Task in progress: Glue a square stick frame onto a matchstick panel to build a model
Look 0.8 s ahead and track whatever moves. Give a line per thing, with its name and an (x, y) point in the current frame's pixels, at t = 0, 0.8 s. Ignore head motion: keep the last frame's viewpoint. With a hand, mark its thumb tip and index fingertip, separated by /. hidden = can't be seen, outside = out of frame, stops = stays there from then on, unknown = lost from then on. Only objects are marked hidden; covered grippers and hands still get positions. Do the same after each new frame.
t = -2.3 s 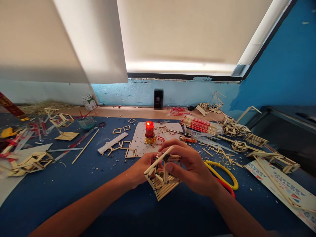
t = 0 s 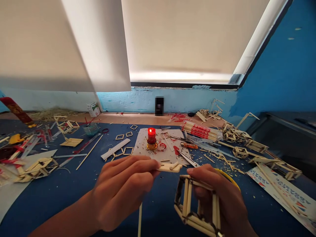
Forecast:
wooden stick model with panel base and square frame: (183, 194) (176, 181)
left hand: (152, 175)/(152, 188) (149, 150)/(141, 165)

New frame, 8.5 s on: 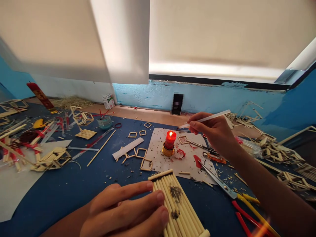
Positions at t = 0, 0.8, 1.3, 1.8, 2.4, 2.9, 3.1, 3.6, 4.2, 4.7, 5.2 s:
wooden stick model with panel base and square frame: (177, 207) (178, 205) (179, 204) (179, 207) (179, 211) (179, 211) (180, 212) (180, 216) (182, 219) (182, 219) (182, 222)
translucent hot glue stick: (205, 119) (192, 127) (191, 127) (194, 126) (214, 173) (216, 176) (223, 179) (236, 189) (244, 193) (250, 202) (251, 218)
right hand: (189, 123)/(188, 125) (179, 132)/(180, 132) (180, 132)/(180, 132) (181, 130)/(182, 131) (201, 189)/(201, 182) (191, 198)/(196, 193) (193, 200)/(200, 197) (195, 210)/(198, 211) (195, 218)/(200, 216) (200, 221)/(205, 225) (198, 228)/outside

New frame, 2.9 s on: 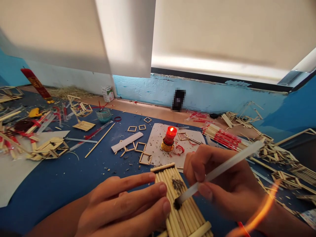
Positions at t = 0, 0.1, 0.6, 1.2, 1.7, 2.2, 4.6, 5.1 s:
wooden stick model with panel base and square frame: (180, 203) (180, 204) (181, 208) (183, 211) (183, 211) (182, 213) hidden hidden
translucent hot glue stick: (220, 170) (226, 173) (241, 183) (249, 187) (255, 196) (256, 212) hidden hidden
left hand: (147, 220)/(160, 206) (148, 227)/(161, 208) outside/(163, 210) (154, 224)/(168, 216) (156, 205)/(169, 220) outside/(164, 220) unknown
right hand: (193, 190)/(198, 186) (194, 193)/(202, 190) (196, 203)/(201, 203) (196, 210)/(203, 209) (201, 213)/(207, 217) (199, 220)/outside unknown

